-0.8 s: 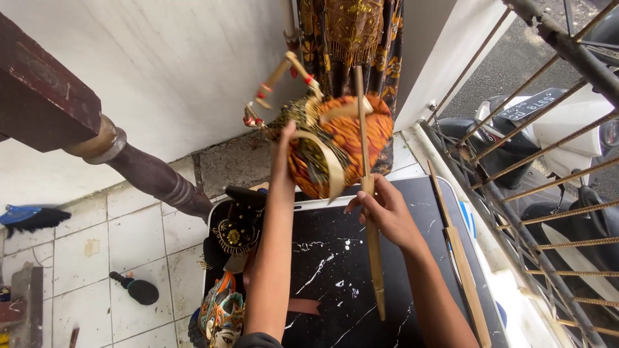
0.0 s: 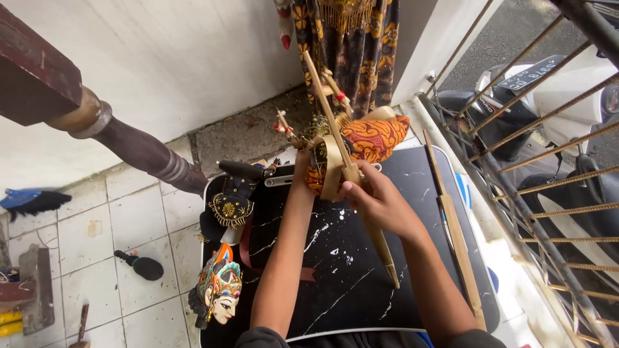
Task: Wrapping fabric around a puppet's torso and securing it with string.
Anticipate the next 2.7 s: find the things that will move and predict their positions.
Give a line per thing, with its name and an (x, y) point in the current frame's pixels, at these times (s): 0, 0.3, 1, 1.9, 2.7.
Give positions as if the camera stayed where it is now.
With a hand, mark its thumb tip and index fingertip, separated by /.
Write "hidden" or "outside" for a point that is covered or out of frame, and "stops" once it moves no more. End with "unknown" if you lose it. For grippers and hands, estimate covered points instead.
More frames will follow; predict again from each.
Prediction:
puppet body in orange batik cloth: (346, 147) (320, 127) (295, 69) (305, 91) (330, 106)
wooden puppet rod with thick handle: (353, 174) (361, 178) (356, 194) (355, 193) (345, 168)
left hand: (318, 139)/(332, 141) (314, 129)/(318, 128) (298, 117)/(298, 117) (280, 67)/(271, 69) (308, 72)/(292, 69)
right hand: (344, 184)/(338, 170) (354, 184)/(344, 165) (345, 189)/(338, 179) (335, 168)/(328, 174) (337, 155)/(337, 164)

